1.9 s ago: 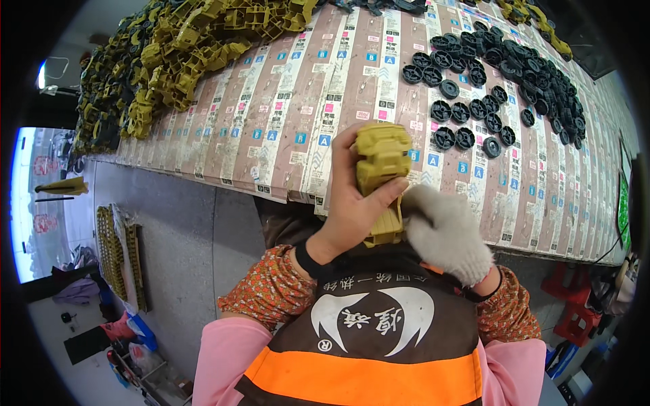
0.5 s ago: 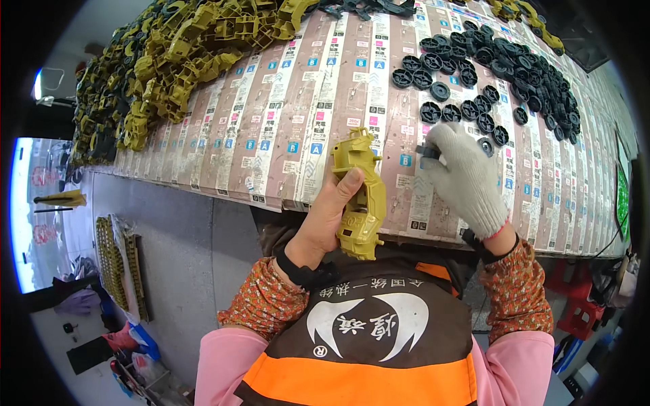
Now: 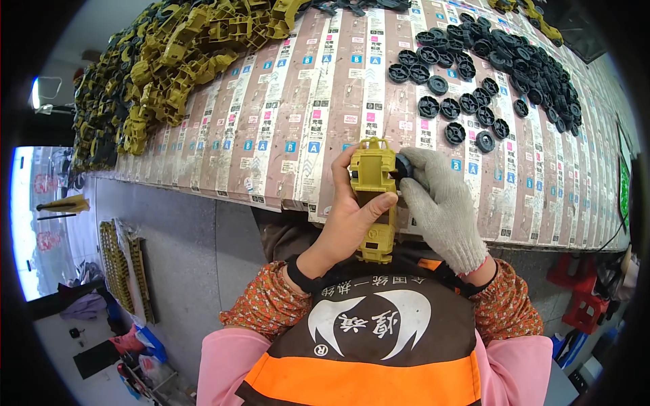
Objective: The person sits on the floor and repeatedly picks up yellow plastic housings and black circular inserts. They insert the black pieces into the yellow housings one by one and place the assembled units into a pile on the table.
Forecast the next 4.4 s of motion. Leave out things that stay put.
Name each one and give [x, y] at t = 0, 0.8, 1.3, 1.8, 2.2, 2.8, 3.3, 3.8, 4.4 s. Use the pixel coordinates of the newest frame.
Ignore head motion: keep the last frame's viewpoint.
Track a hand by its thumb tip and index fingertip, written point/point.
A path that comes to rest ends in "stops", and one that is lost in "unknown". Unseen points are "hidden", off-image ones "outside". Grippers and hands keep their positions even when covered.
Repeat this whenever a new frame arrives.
yellow plastic car housing: [375, 198] [396, 200] [348, 172] [344, 165] [382, 187] [391, 71] hidden hidden hidden
black plastic wheel: [402, 166] [370, 142] [350, 127] [348, 124] [352, 97] [357, 61] hidden hidden hidden
black plastic wheel: [455, 133] [455, 133] [427, 163] [390, 198] [402, 160] [415, 105] hidden hidden hidden
left hand: [396, 195]/[360, 145] [412, 211]/[389, 149] [340, 146]/[343, 138] [353, 151]/[322, 127] [399, 207]/[335, 149] [317, 137]/[305, 117] [249, 76]/[231, 54] [268, 41]/[254, 42] [303, 130]/[291, 111]
right hand: [409, 181]/[408, 155] [448, 163]/[445, 154] [428, 169]/[430, 157] [400, 215]/[396, 190] [397, 232]/[395, 206] [427, 86]/[416, 95] outside [475, 150]/[470, 128] [496, 159]/[493, 142]

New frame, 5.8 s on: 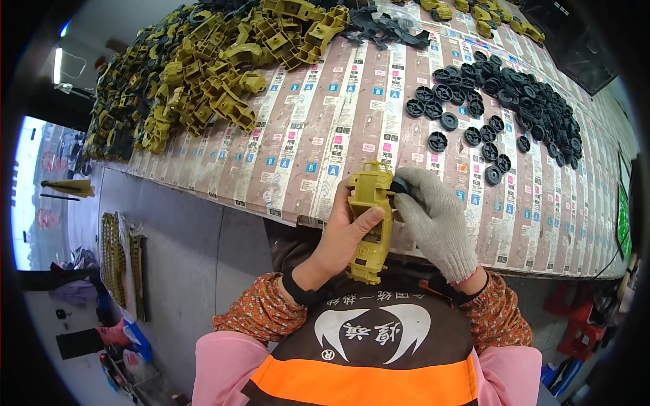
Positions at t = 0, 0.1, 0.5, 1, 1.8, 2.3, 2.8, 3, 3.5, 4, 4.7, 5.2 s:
yellow plastic car housing: [371, 221] [369, 223] [379, 223] [375, 218] [348, 200] [351, 197] [383, 205] [382, 237] [387, 203] [376, 221] [396, 231] [406, 236]
black plastic wheel: [399, 186] [395, 189] [401, 211] [381, 192] [348, 162] hidden hidden hidden [356, 178] [368, 186] [386, 197] [400, 218]
black plastic wheel: [438, 141] [438, 141] [438, 141] [421, 169] [387, 221] hidden hidden hidden hidden hidden hidden hidden
black plastic wheel: [493, 176] [493, 176] [493, 176] [493, 176] [493, 176] [493, 176] [493, 176] [493, 176] [493, 176] [487, 183] [425, 200] [413, 189]
left hand: [377, 206]/[368, 180] [380, 210]/[364, 179] [396, 231]/[371, 187] [389, 209]/[374, 177] [346, 179]/[343, 169] [370, 195]/[336, 165] [400, 218]/[381, 165] [397, 241]/[395, 187] [376, 181]/[375, 157] [382, 192]/[381, 174] [415, 228]/[396, 177] [416, 254]/[416, 198]
right hand: [400, 198]/[401, 176] [400, 204]/[400, 181] [403, 221]/[401, 200] [434, 155]/[432, 147] [393, 229]/[389, 210] [390, 251]/[385, 220] [419, 214]/[415, 188] [419, 226]/[411, 194] [462, 214]/[464, 196] [491, 189]/[489, 174] [431, 212]/[425, 190] [436, 236]/[429, 209]

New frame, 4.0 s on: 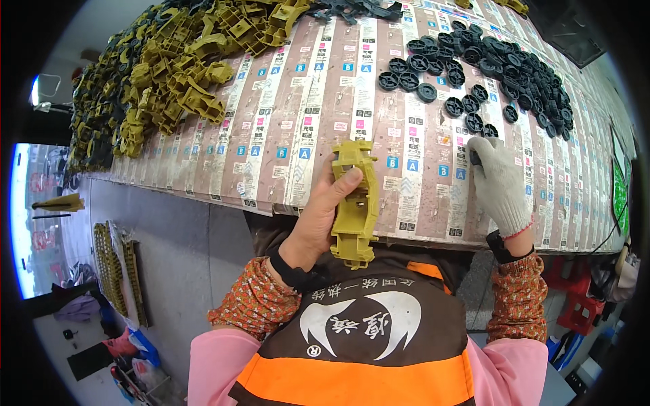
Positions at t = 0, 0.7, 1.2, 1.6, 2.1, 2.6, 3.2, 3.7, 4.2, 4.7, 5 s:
yellow plastic car housing: [354, 203] [377, 212] [389, 217] [360, 202] [339, 189] [334, 181] [337, 191] [344, 157] outside hidden hidden
yellow plastic car housing: [202, 104] [202, 104] [202, 104] [202, 104] [202, 104] [202, 104] [202, 104] [202, 104] [202, 104] [208, 104] [252, 106]
black plastic wheel: [342, 166] [362, 176] [379, 199] [342, 158] [319, 154] [295, 150] [305, 140] [313, 133] hidden hidden hidden
black plastic wheel: [474, 156] [406, 177] [391, 167] [379, 158] [343, 137] [330, 131] hidden hidden hidden hidden hidden
black plastic wheel: [454, 107] [454, 107] [454, 107] [454, 107] [402, 170] [378, 204] hidden hidden hidden hidden hidden
left hand: [358, 171]/[357, 153] [396, 208]/[373, 154] [401, 236]/[395, 176] [375, 182]/[354, 136] [340, 158]/[323, 131] [342, 159]/[298, 121] [352, 188]/[294, 136] [340, 152]/[304, 118] [257, 117]/[251, 104] [216, 84]/[188, 95] [239, 102]/[257, 93]
right hand: [479, 162]/[476, 147] [413, 189]/[405, 167] [421, 216]/[411, 187] [464, 101]/[469, 97] [412, 170]/[416, 162] [385, 217]/[382, 191] [384, 236]/[370, 204] [351, 216]/[366, 181] outside [462, 111]/[457, 95] [443, 88]/[441, 83]

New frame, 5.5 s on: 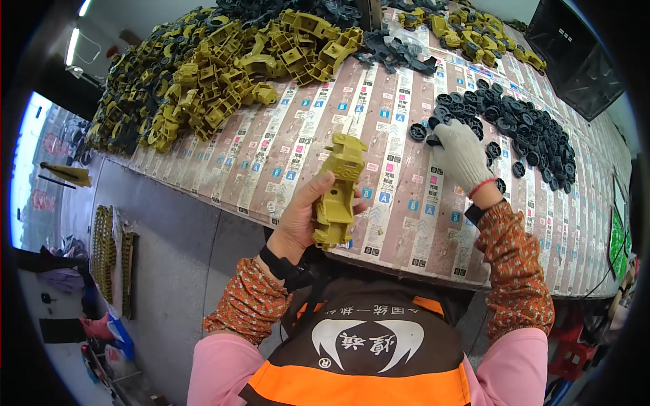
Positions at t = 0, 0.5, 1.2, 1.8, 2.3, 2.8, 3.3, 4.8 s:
yellow plastic car housing: [338, 191] [367, 220] [379, 228] [377, 217] [356, 199] [361, 203] [384, 223] [373, 223]
black plastic wheel: [434, 140] [401, 178] [396, 177] [393, 176] [357, 155] [367, 161] [396, 180] hidden
black plastic wheel: [451, 147] [451, 147] [451, 147] [451, 147] [410, 201] [391, 227] hidden hidden
left hand: [326, 171]/[351, 170] [376, 205]/[378, 192] [391, 224]/[380, 194] [388, 206]/[383, 191] [355, 181]/[360, 178] [371, 195]/[361, 175] [393, 236]/[371, 204] [384, 196]/[383, 172]
right hand: [440, 144]/[441, 136] [403, 188]/[398, 177] [405, 216]/[406, 202] [449, 158]/[447, 151] [414, 212]/[407, 194] [399, 234]/[391, 217] [397, 269]/[384, 229] [508, 193]/[509, 176]

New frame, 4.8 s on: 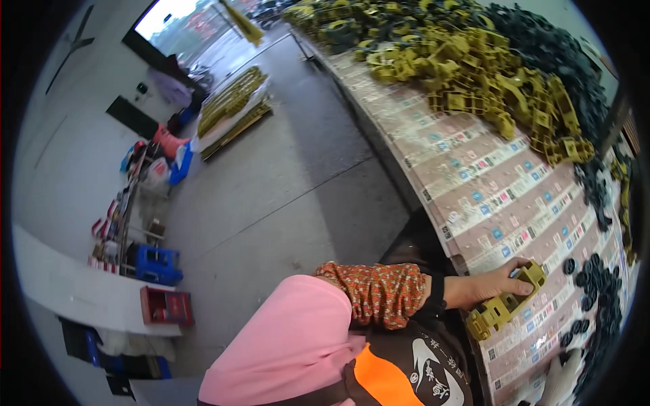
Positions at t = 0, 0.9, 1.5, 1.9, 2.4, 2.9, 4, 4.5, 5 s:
yellow plastic car housing: [505, 299] [488, 312] [492, 322] [491, 304] [500, 292] [495, 275] [507, 269] [524, 256] hidden
black plastic wheel: hidden hidden [506, 301] [509, 287] [513, 269] hidden hidden [522, 231] hidden
black plastic wheel: hidden [530, 313] [520, 330] [523, 311] [526, 288] [527, 263] hidden hidden hidden
black plastic wheel: [569, 266] [569, 266] [569, 266] [569, 266] [569, 266] [561, 268] [494, 322] hidden hidden
left hand: [530, 290]/[532, 268] [511, 308]/[517, 287] [493, 335]/[520, 292] [497, 316]/[517, 273] [507, 306]/[526, 263] [516, 261]/[518, 248] [524, 270]/[519, 219] [533, 266]/[525, 209] [486, 168]/[483, 147]
right hand: [561, 358]/[572, 347] [521, 321]/[531, 309] [506, 335]/[523, 319] [507, 314]/[519, 308] [527, 296]/[525, 285] [561, 270]/[566, 267] [490, 327]/[501, 308] [494, 300]/[524, 279] unknown

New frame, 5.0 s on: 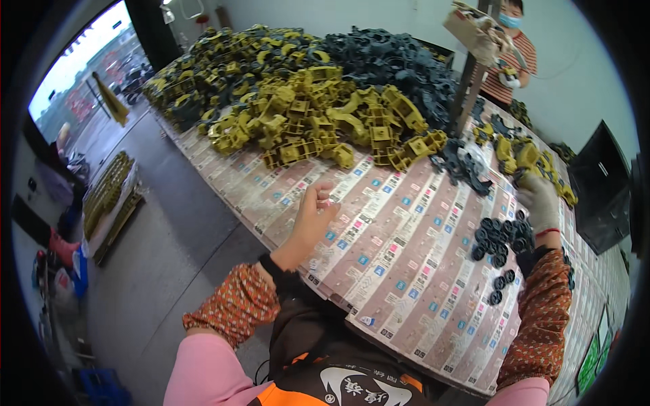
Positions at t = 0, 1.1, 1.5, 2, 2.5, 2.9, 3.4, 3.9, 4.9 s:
yellow plastic car housing: hidden hidden hidden hidden [415, 180] [430, 173] [487, 232] [497, 274] [341, 290]
yellow plastic car housing: hidden hidden hidden hidden hidden hidden [435, 191] [458, 234] [458, 234]
pile of yellow plastic housings: [330, 120] [338, 129] [335, 135] [352, 146] [367, 157] stops
pile of black plastic wheels: [513, 239] [513, 239] [513, 239] [513, 239] [513, 239] [513, 239] [513, 239] [513, 239] [538, 262]
left hand: [336, 204]/[329, 186] [260, 113]/[255, 110] [292, 138]/[283, 123] [324, 152]/[313, 138] [356, 185]/[354, 161] [341, 195]/[345, 172] [326, 185]/[326, 168] [345, 206]/[349, 188] [347, 274]/[351, 264]
right hand: [531, 174]/[527, 178] [420, 170]/[430, 146] [400, 187]/[405, 175] [403, 229]/[416, 221] [417, 205]/[441, 194] [426, 190]/[444, 174] [491, 262]/[512, 244] [495, 312]/[517, 295] [561, 277]/[562, 272]

